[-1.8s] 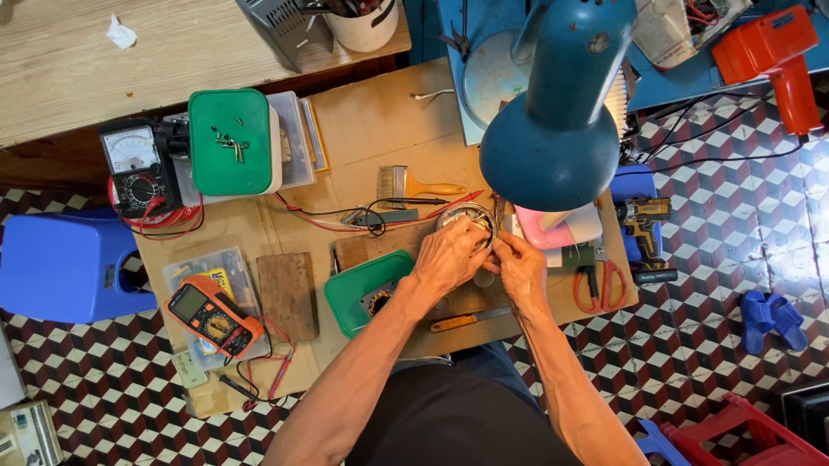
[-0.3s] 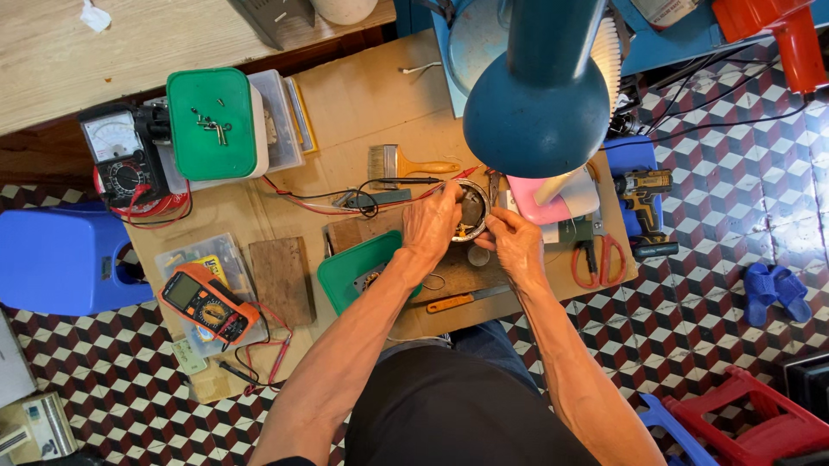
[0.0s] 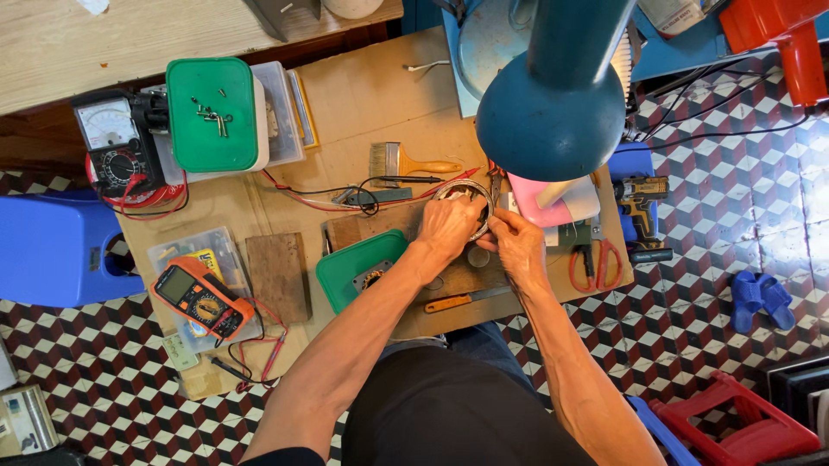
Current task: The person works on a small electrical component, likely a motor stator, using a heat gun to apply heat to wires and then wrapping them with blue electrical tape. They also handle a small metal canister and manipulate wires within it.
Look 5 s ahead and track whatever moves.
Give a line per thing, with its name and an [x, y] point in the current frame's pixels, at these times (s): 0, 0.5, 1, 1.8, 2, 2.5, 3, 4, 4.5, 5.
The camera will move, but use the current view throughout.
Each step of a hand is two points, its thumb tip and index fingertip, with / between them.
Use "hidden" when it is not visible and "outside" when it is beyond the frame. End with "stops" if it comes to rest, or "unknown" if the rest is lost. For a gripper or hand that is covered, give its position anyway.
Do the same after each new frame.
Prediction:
left hand: [474, 219]/[475, 207] [448, 210]/[456, 202] [444, 214]/[457, 204] [443, 201]/[448, 197] [445, 212]/[456, 202] [449, 218]/[456, 216] [455, 220]/[456, 211] [457, 216]/[464, 212] [445, 211]/[442, 209] [447, 222]/[447, 222]

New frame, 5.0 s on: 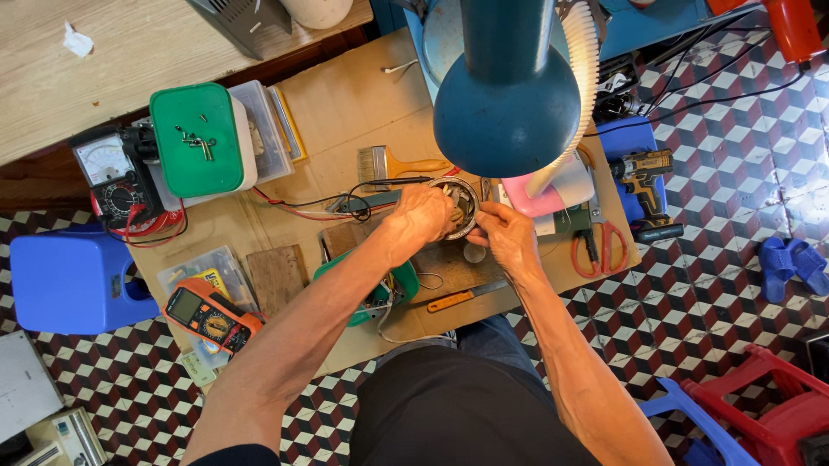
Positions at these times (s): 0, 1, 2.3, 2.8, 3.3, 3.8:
small round metal canister: [451, 208] [450, 208] [442, 198] [442, 198] [468, 209] [469, 202]
gray-green sheet piece: hidden hidden [460, 207] [466, 222] [436, 230] [451, 246]
left hand: [437, 222]/[437, 222] [452, 201]/[452, 200] [436, 214]/[433, 212] [418, 218]/[421, 197] [422, 228]/[433, 217] [447, 256]/[447, 233]
right hand: [478, 213]/[477, 206] [476, 211]/[478, 203] [497, 200]/[486, 201] [477, 229]/[468, 218] [502, 210]/[499, 196] [462, 205]/[456, 202]

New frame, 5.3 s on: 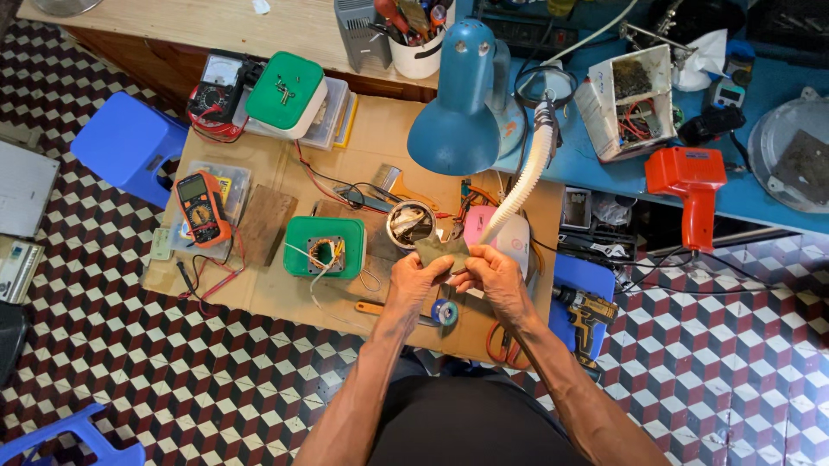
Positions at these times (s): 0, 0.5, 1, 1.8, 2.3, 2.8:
gray-green sheet piece: [442, 254] [422, 260] [408, 252] [387, 234] [384, 240] [381, 246]
red-handled scissors: [505, 339] [505, 339] [514, 321] [409, 303] [417, 302] [421, 304]
left hand: [447, 258]/[448, 257] [428, 263]/[426, 269] [410, 253]/[409, 260] [389, 237]/[395, 233] [386, 242]/[391, 236] [386, 250]/[390, 239]
right hand: [470, 258]/[456, 254] [500, 316]/[499, 308] [499, 332]/[528, 336] [394, 312]/[419, 322] [404, 313]/[429, 325] [405, 319]/[429, 324]

